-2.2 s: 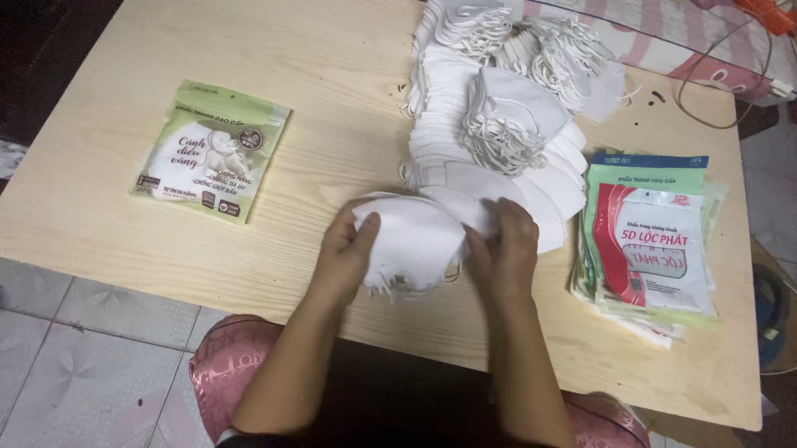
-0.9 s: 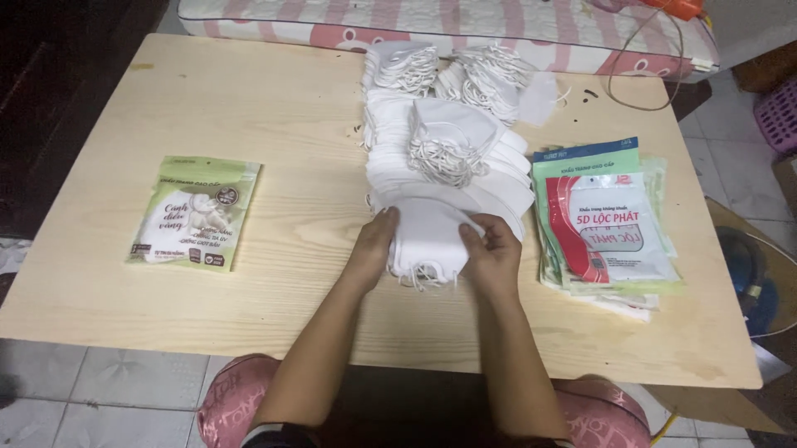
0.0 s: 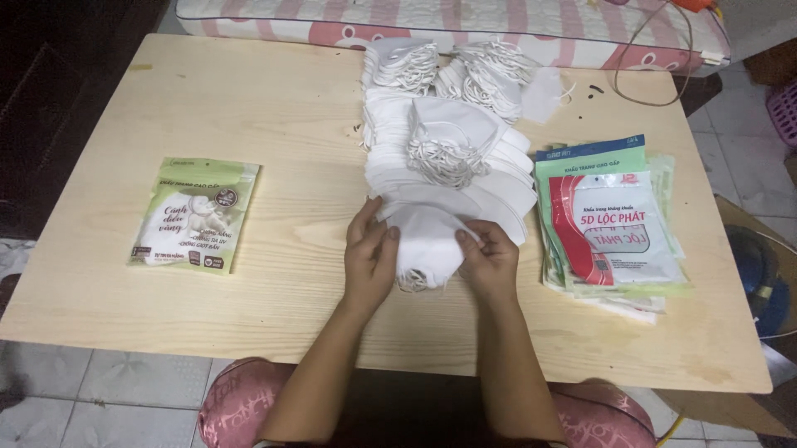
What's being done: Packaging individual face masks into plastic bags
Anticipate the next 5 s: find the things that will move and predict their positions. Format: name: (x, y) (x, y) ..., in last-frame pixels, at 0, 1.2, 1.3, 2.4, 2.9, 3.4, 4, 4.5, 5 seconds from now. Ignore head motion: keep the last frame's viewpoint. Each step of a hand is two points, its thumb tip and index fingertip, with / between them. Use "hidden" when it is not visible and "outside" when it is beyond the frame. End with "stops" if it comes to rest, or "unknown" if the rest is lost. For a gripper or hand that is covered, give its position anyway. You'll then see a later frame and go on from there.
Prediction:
stack of white face masks: (426, 243) (413, 254) (414, 256) (338, 230) (342, 232) (375, 252) (402, 262) (336, 234) (345, 235)
white folded face mask: hidden hidden hidden (418, 232) (442, 218) (414, 260) hidden hidden hidden
left hand: (392, 230)/(398, 219) (362, 235)/(380, 225) (365, 236)/(384, 226) (286, 226)/(297, 212) (293, 228)/(302, 214) (346, 227)/(364, 217) (358, 236)/(378, 225) (290, 221)/(304, 206) (298, 226)/(308, 209)
right hand: (460, 232)/(465, 225) (451, 238)/(454, 235) (448, 241)/(450, 237) (436, 237)/(447, 214) (473, 228)/(481, 227) (441, 251)/(451, 249) (426, 252)/(437, 250) (427, 246)/(446, 215) (427, 249)/(453, 210)

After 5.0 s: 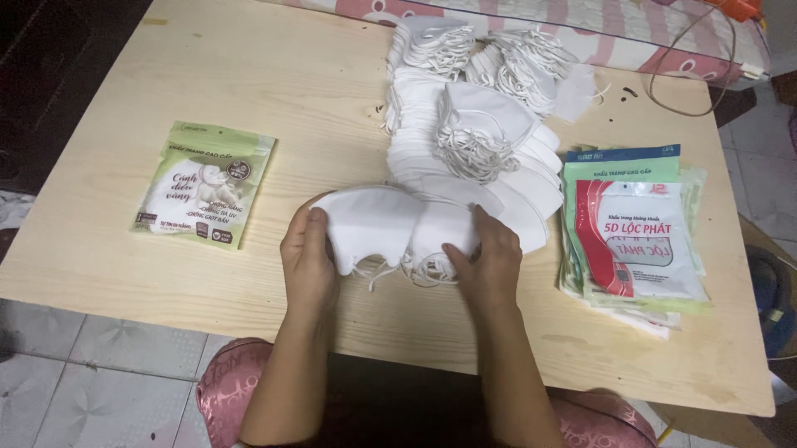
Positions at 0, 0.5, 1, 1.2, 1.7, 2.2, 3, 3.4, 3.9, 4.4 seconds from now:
stack of white face masks: (367, 225) (357, 225) (412, 253) (421, 256) (420, 252) (356, 225) (386, 243) (416, 256) stops
white folded face mask: (443, 229) (487, 232) (433, 257) hidden hidden hidden hidden hidden hidden hidden
white folded face mask: hidden hidden hidden hidden hidden (442, 229) (442, 255) hidden hidden hidden
left hand: (320, 212)/(331, 194) (309, 210)/(323, 195) (373, 224)/(390, 213) (376, 225)/(394, 215) (376, 225)/(391, 215) (307, 210)/(319, 192) (361, 217)/(378, 204) (375, 222)/(393, 213) (382, 225)/(398, 214) (382, 227)/(395, 211)
right hand: (447, 247)/(478, 209) (527, 235)/(531, 234) (467, 242)/(470, 246) (458, 243)/(462, 245) (465, 244)/(464, 243) (452, 248)/(472, 218) (472, 245)/(471, 247) (462, 243)/(463, 247) (454, 242)/(456, 247) (442, 254)/(451, 254)

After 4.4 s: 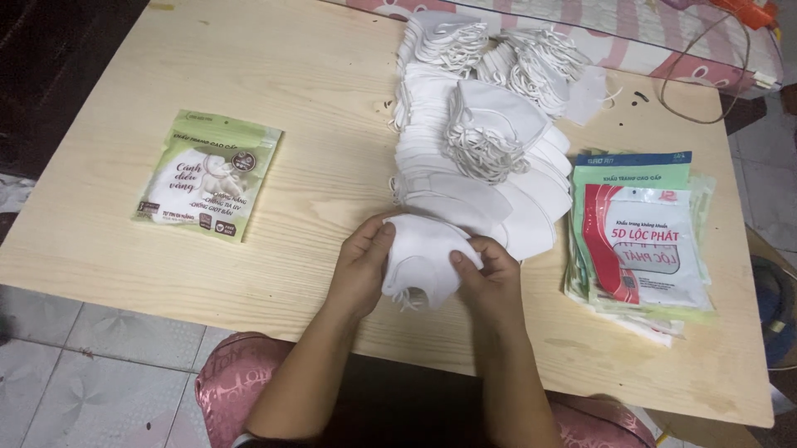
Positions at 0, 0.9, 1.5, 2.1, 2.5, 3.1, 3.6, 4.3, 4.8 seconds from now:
stack of white face masks: (426, 258) (383, 225) (378, 225) (372, 223) (367, 221) (426, 261) (395, 238) stops
white folded face mask: hidden (449, 228) (449, 228) (447, 228) (473, 220) hidden hidden hidden hidden
left hand: (388, 224)/(402, 209) (368, 223)/(374, 207) (356, 219)/(361, 202) (353, 216)/(356, 200) (347, 216)/(350, 198) (411, 240)/(421, 230) (362, 217)/(376, 218) stops
right hand: (449, 254)/(457, 254) (457, 249)/(482, 216) (467, 244)/(476, 226) (458, 237)/(479, 212) (487, 244)/(498, 240) (454, 257)/(456, 256) (453, 243)/(479, 219) (454, 246)/(476, 218) (460, 243)/(479, 216)

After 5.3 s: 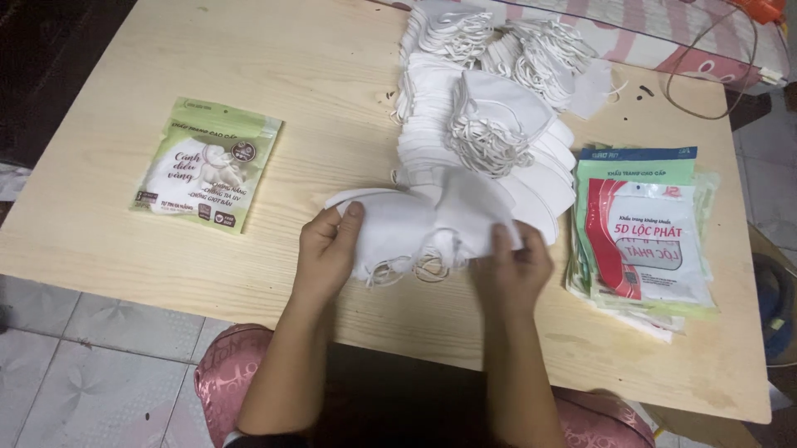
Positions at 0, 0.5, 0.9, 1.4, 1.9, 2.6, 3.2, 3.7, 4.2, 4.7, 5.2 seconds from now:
stack of white face masks: (389, 230) (408, 248) (427, 254) (428, 256) (353, 217) (407, 239) (430, 253) (402, 237) (402, 237) (402, 240) (404, 249)
white folded face mask: (473, 213) (444, 246) hidden hidden hidden hidden hidden hidden hidden hidden hidden
white folded face mask: hidden hidden hidden hidden (442, 221) (501, 219) (440, 258) hidden hidden hidden hidden
white folded face mask: hidden hidden hidden hidden hidden hidden hidden (463, 218) (460, 219) (463, 211) (451, 256)
left hand: (356, 207)/(370, 213) (386, 218)/(403, 240) (394, 215)/(418, 234) (403, 222)/(420, 236) (310, 189)/(333, 193) (373, 217)/(372, 187) (389, 215)/(409, 211) (353, 204)/(375, 204) (349, 203)/(371, 206) (355, 202)/(377, 207) (373, 210)/(392, 217)
right hand: (492, 236)/(498, 232) (478, 240)/(477, 239) (465, 244)/(467, 246) (456, 245)/(459, 247) (453, 236)/(475, 208) (540, 237)/(542, 236) (465, 242)/(466, 243) (467, 233)/(480, 221) (453, 245)/(478, 210) (488, 233)/(493, 230) (490, 246)/(492, 244)

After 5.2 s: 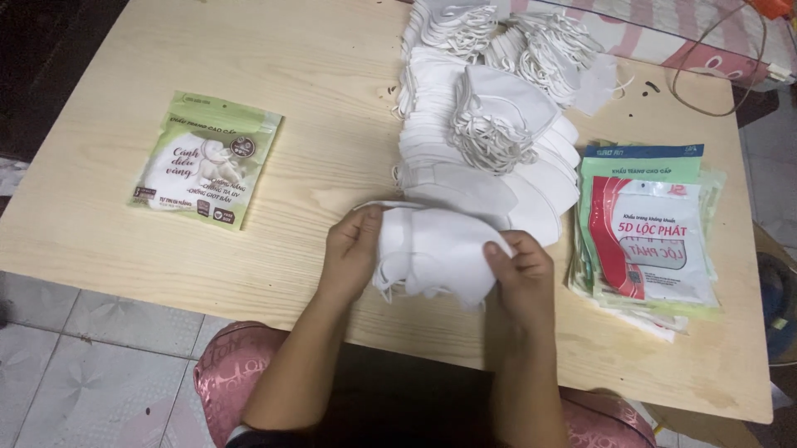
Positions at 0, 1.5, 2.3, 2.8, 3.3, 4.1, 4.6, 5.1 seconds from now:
stack of white face masks: (406, 246) (380, 220) (394, 227) (417, 246) (428, 254) (431, 252) (432, 251) (416, 233)
white folded face mask: hidden (457, 219) (460, 219) (513, 244) (433, 246) hidden hidden hidden
left hand: (375, 207)/(394, 214) (325, 190)/(339, 187) (343, 196)/(355, 189) (392, 216)/(404, 210) (402, 213)/(414, 210) (404, 218)/(411, 205) (402, 217)/(409, 205) (374, 205)/(378, 197)
right hand: (494, 244)/(495, 241) (460, 242)/(485, 212) (462, 236)/(470, 228) (535, 236)/(563, 222) (462, 257)/(473, 271) (466, 257)/(472, 273) (469, 258)/(475, 275) (500, 237)/(503, 237)

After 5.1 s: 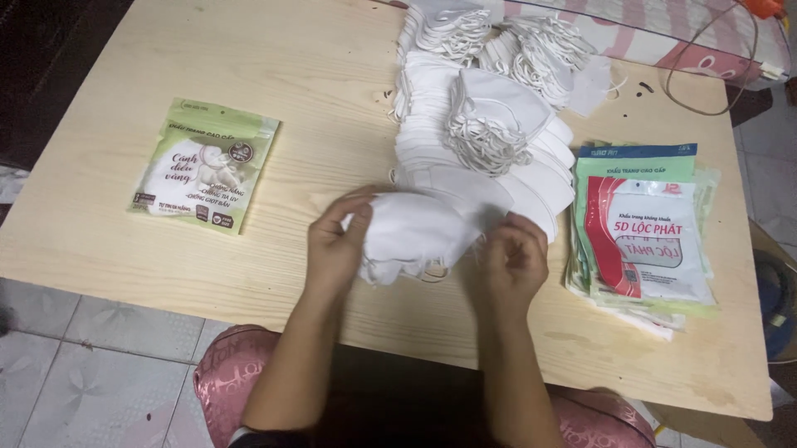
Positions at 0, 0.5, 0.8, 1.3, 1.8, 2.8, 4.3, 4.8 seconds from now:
stack of white face masks: (411, 233) (403, 232) (416, 243) (430, 255) (434, 257) (436, 252) (419, 232) (400, 232)
white folded face mask: hidden (461, 221) (518, 204) (447, 258) hidden hidden hidden hidden
left hand: (369, 206)/(373, 198) (357, 204)/(365, 189) (382, 213)/(394, 204) (408, 224)/(418, 230) (414, 223)/(422, 216) (413, 220)/(418, 212) (377, 209)/(385, 201) (363, 207)/(368, 197)
right hand: (494, 236)/(497, 235) (457, 236)/(471, 216) (529, 224)/(542, 225) (458, 265)/(463, 260) (460, 252)/(466, 247) (564, 226)/(578, 225) (478, 229)/(487, 221) (491, 216)/(504, 210)

